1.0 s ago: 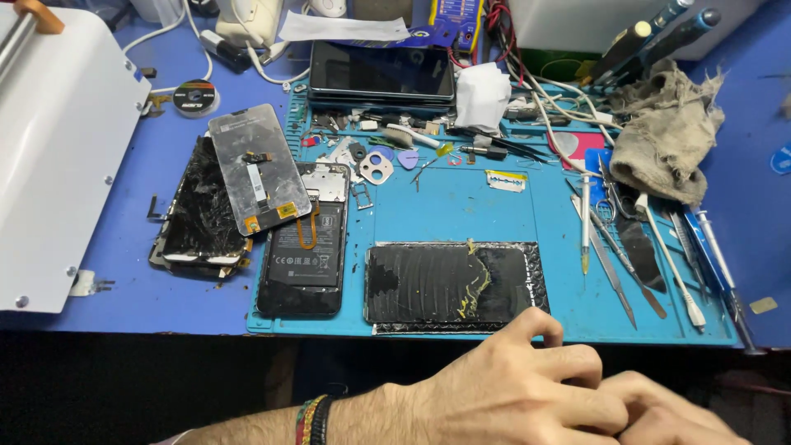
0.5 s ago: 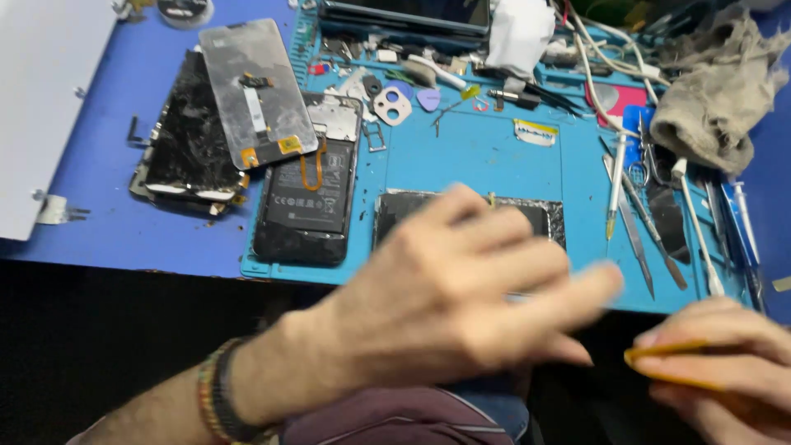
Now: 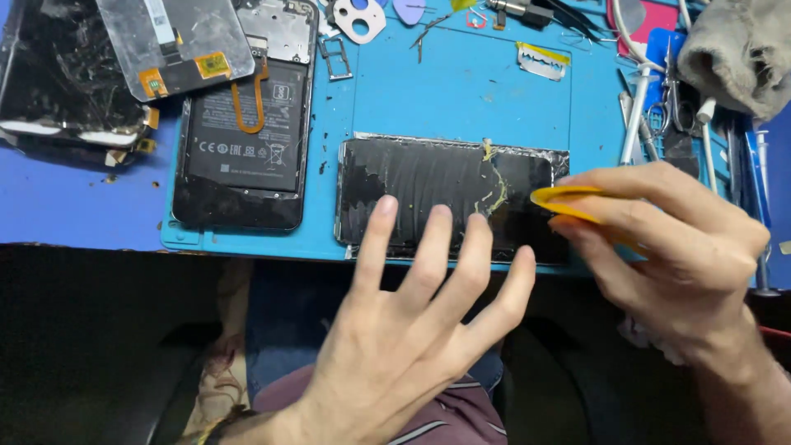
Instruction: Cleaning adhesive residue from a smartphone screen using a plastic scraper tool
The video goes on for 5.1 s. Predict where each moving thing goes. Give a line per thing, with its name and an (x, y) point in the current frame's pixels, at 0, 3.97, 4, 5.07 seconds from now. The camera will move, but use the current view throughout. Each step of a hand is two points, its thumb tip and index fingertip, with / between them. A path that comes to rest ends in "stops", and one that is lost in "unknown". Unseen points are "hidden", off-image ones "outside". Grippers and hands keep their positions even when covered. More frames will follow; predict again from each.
yellow plastic scraper: (569, 201) (492, 202) (496, 202) (511, 211)
left hand: (486, 283)/(527, 250) (467, 226)/(491, 209) (470, 231)/(495, 211) (508, 217)/(506, 160)
right hand: (562, 216)/(555, 207) (519, 231)/(483, 185) (519, 231)/(483, 185) (523, 218)/(514, 198)

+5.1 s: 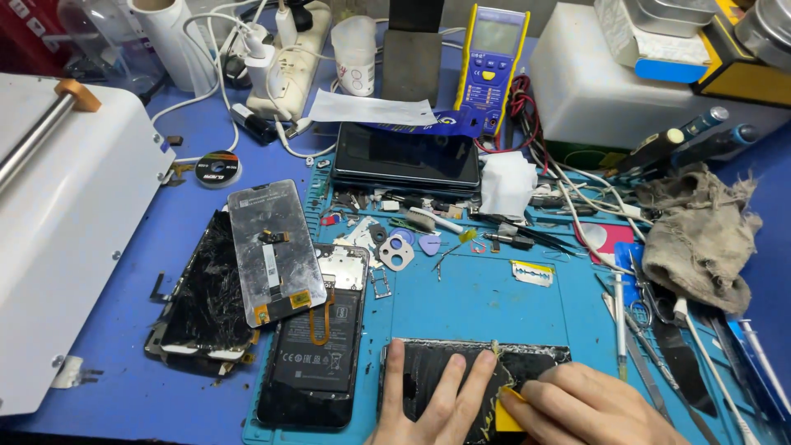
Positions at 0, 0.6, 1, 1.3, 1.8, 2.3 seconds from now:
yellow plastic scraper: (509, 412) (503, 415) (504, 417) (503, 414) (489, 400) (513, 406)
left hand: (502, 426)/(496, 373) (492, 417)/(487, 375) (497, 432)/(487, 379) (528, 440)/(487, 362) (482, 433)/(516, 405) (486, 426)/(504, 410)
right hand: (520, 420)/(510, 399) (506, 411)/(516, 406) (509, 420)/(505, 404) (523, 438)/(505, 400) (510, 417)/(491, 389) (544, 436)/(506, 389)

